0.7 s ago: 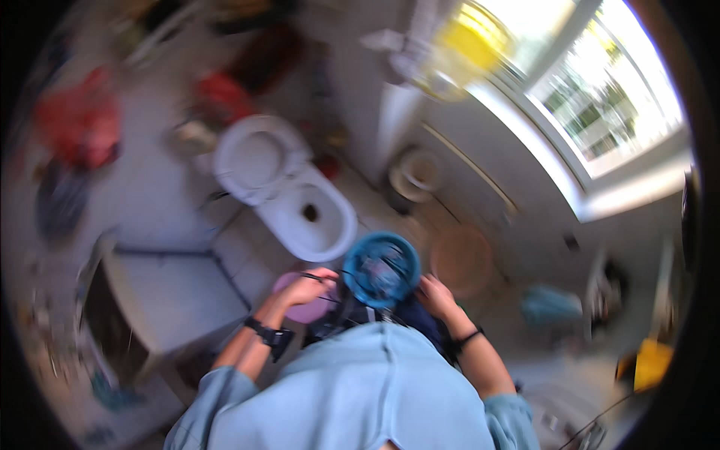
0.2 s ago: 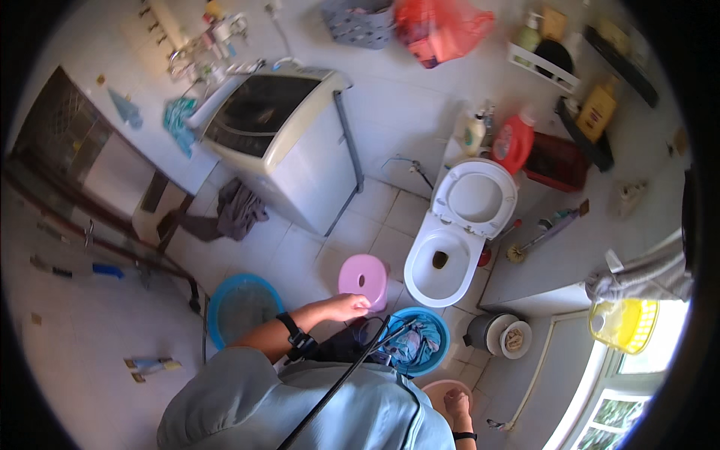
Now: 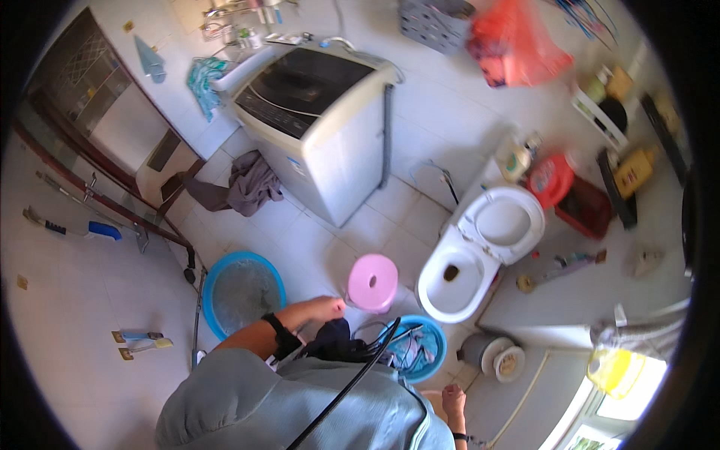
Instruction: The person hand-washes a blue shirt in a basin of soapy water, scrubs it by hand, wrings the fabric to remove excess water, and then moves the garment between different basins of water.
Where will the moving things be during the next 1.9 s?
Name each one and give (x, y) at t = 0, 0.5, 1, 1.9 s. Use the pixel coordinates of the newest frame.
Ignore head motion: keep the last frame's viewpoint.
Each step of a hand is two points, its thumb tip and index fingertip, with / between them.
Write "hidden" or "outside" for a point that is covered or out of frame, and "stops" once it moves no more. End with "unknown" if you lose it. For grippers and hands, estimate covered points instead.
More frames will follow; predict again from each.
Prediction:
left hand: (343, 315)/(342, 313) (274, 296)/(275, 293) (246, 348)/(248, 348) (207, 158)/(210, 158)
right hand: (444, 390)/(446, 388) (391, 315)/(394, 312) (340, 249)/(340, 245) (259, 137)/(260, 134)

